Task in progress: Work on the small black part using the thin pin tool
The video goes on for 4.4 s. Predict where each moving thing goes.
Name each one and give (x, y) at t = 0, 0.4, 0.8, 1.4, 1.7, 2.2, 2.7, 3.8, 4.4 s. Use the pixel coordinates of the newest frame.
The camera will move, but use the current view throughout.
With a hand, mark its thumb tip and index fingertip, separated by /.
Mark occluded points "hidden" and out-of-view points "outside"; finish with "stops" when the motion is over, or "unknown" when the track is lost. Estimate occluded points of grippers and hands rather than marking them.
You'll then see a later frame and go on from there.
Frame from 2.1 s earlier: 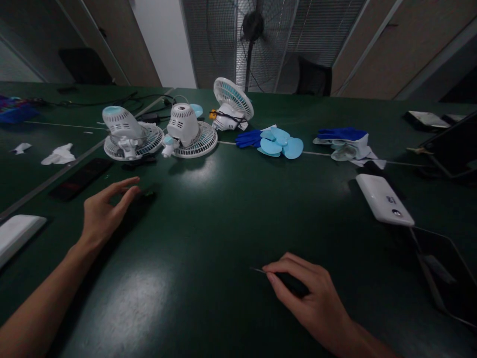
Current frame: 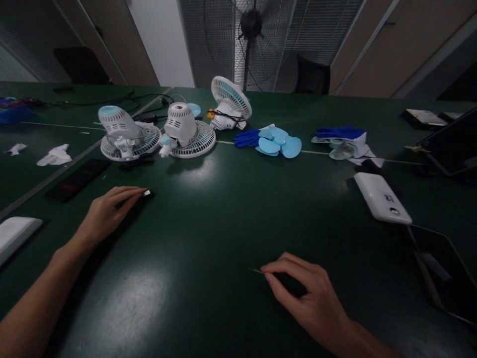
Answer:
small black part with green board: (147, 195) (147, 194) (190, 221) (232, 261) (235, 265) (232, 268) (176, 196) (149, 182) (151, 181)
left hand: (143, 200)/(146, 192) (144, 202)/(148, 191) (184, 230)/(193, 221) (234, 271)/(243, 257) (235, 276)/(243, 266) (235, 277)/(244, 267) (179, 200)/(176, 194) (147, 183)/(145, 179) (149, 183)/(150, 176)

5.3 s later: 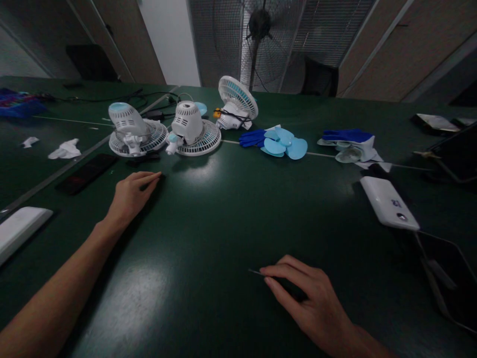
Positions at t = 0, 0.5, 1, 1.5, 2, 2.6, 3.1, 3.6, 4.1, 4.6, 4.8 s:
small black part with green board: (160, 176) (160, 176) (244, 260) (240, 264) (239, 266) (240, 266) (239, 266) (239, 270) (230, 245) (148, 177) (145, 178)
left hand: (158, 183)/(161, 176) (159, 184)/(164, 173) (231, 266)/(253, 259) (232, 269)/(250, 251) (234, 273)/(251, 250) (235, 274)/(252, 252) (234, 275)/(251, 252) (237, 281)/(254, 267) (224, 251)/(237, 246) (151, 181)/(147, 174) (148, 182)/(142, 177)

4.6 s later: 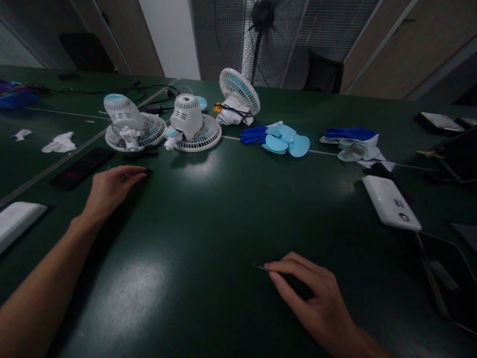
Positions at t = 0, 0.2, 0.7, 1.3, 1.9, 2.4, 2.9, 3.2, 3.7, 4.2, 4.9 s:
small black part with green board: (145, 173) (142, 173) (143, 176) (142, 180) (226, 251) (234, 265) (235, 268) (235, 268) (238, 271) (228, 253) (154, 177)
thin pin tool with black handle: (285, 277) (286, 277) (285, 277) (285, 277) (282, 275) (275, 283) (274, 288) (274, 288) (278, 272) (285, 270) (285, 272)
left hand: (148, 177)/(145, 170) (145, 178)/(140, 172) (145, 183)/(142, 168) (145, 187)/(142, 180) (228, 258)/(238, 247) (234, 275)/(239, 267) (237, 280)/(241, 270) (237, 279)/(242, 271) (239, 284)/(245, 274) (221, 258)/(232, 253) (151, 184)/(152, 176)
right hand: (276, 275)/(267, 273) (276, 275)/(266, 273) (275, 276)/(265, 273) (275, 276)/(265, 274) (271, 277)/(262, 268) (268, 284)/(258, 278) (268, 287)/(256, 280) (267, 287)/(255, 279) (269, 273)/(260, 265) (274, 269)/(266, 264) (275, 273)/(267, 267)

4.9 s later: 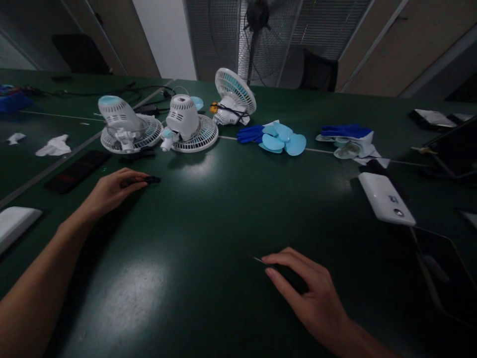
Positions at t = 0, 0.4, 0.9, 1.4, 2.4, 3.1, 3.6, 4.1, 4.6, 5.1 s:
small black part with green board: (151, 179) (151, 180) (151, 180) (151, 180) (152, 180) (153, 180) (179, 189) (234, 259) (234, 261) (232, 263)
thin pin tool with black handle: (282, 271) (283, 271) (283, 272) (282, 272) (282, 272) (282, 273) (281, 271) (276, 277) (273, 276) (265, 287)
left hand: (147, 186)/(148, 177) (141, 189)/(137, 186) (136, 181)/(134, 177) (139, 177)/(136, 170) (154, 181)/(153, 175) (154, 181)/(154, 175) (178, 194)/(179, 187) (238, 269)/(244, 260) (234, 269)/(241, 261) (236, 274)/(242, 265)
right hand: (272, 271)/(264, 265) (272, 271)/(264, 265) (272, 271)/(264, 265) (272, 272)/(263, 266) (271, 271)/(263, 266) (271, 272)/(263, 266) (270, 272)/(263, 266) (268, 278)/(259, 274) (266, 276)/(256, 273) (260, 284)/(249, 276)

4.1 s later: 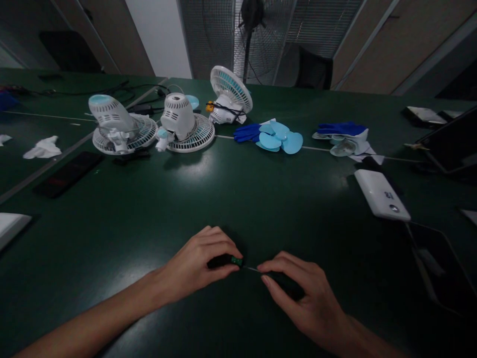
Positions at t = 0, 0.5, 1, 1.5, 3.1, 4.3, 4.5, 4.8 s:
small black part with green board: (233, 261) (233, 262) (231, 264) (225, 253) (146, 182) stops
thin pin tool with black handle: (276, 277) (273, 276) (265, 288) (276, 275) stops
left hand: (237, 270)/(243, 261) (233, 270)/(240, 262) (235, 275)/(241, 266) (221, 260)/(231, 254) (125, 200)/(115, 196) (132, 180)/(130, 174) (137, 182)/(136, 175) (140, 183)/(139, 177)
right hand: (268, 278)/(259, 274) (266, 276)/(256, 274) (260, 285)/(248, 277) (268, 277)/(259, 272) stops

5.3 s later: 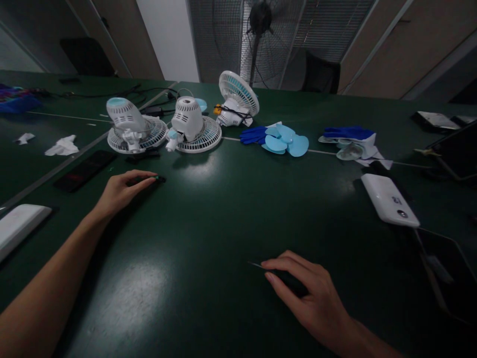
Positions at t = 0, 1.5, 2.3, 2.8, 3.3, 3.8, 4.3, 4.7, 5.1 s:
small black part with green board: (157, 179) (236, 255) (239, 262) (218, 226) (150, 175) stops
thin pin tool with black handle: (280, 274) (279, 274) (271, 283) (278, 278) stops
left hand: (155, 182)/(155, 176) (236, 263)/(243, 256) (239, 270)/(245, 262) (212, 229)/(223, 224) (151, 182)/(150, 174) (142, 188)/(139, 184) (147, 177)/(142, 173) (155, 178)/(150, 174) (155, 177)/(151, 174)
right hand: (273, 277)/(263, 272) (271, 274)/(261, 269) (264, 282)/(253, 275) (271, 279)/(261, 271) stops

